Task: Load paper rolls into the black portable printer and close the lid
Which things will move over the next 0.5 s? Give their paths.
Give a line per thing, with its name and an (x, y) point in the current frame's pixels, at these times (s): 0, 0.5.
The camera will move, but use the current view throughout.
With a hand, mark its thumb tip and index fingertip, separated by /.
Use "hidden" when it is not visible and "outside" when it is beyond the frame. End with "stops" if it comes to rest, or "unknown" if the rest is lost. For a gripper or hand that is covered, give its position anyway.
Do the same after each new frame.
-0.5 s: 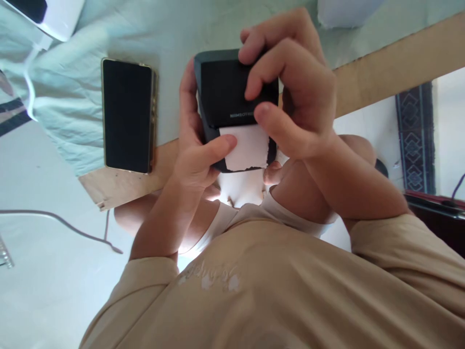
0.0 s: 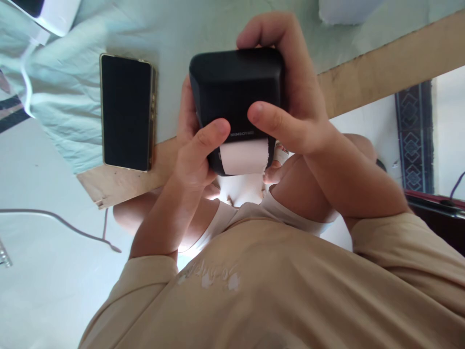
left hand: (226, 120)/(209, 66) (235, 112)/(201, 40)

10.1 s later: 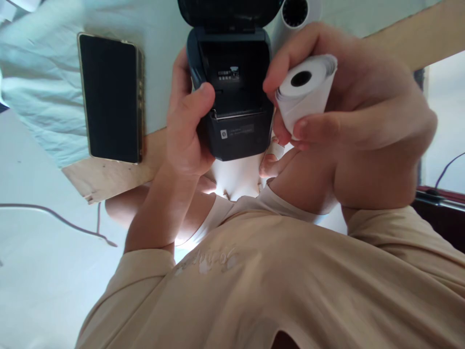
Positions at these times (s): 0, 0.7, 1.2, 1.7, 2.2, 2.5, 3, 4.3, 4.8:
white paper roll: (305, 95) (261, 40) (235, 75) (226, 87) (230, 70) (241, 75) (237, 79) (232, 89) (236, 94)
left hand: (206, 85)/(207, 51) (209, 84)/(206, 44) (210, 86)/(210, 51) (200, 90)/(197, 45) (236, 108)/(200, 46) (237, 111)/(224, 40) (226, 100)/(216, 38) (232, 113)/(194, 48) (233, 125)/(202, 43)

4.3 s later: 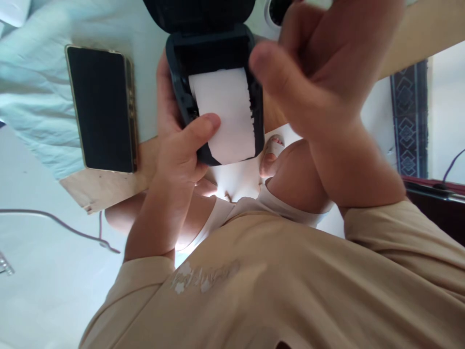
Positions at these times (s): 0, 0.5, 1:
white paper roll: (220, 95) (225, 100) (230, 131)
left hand: (220, 121)/(178, 55) (223, 133)/(185, 49) (227, 130)/(172, 46)
right hand: (314, 35)/(263, 4) outside/(248, 43) (258, 103)/(244, 91)

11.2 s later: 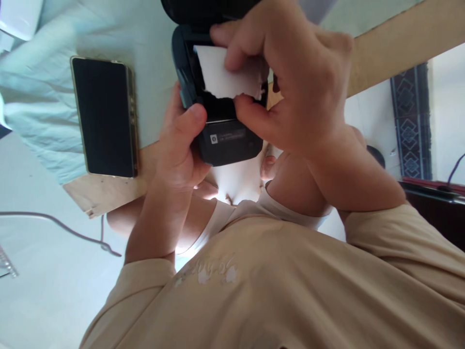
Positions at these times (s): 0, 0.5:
white paper roll: (229, 71) (218, 89)
left hand: (211, 98)/(210, 70) (193, 94)/(210, 77)
right hand: (247, 79)/(225, 75) (253, 100)/(232, 102)

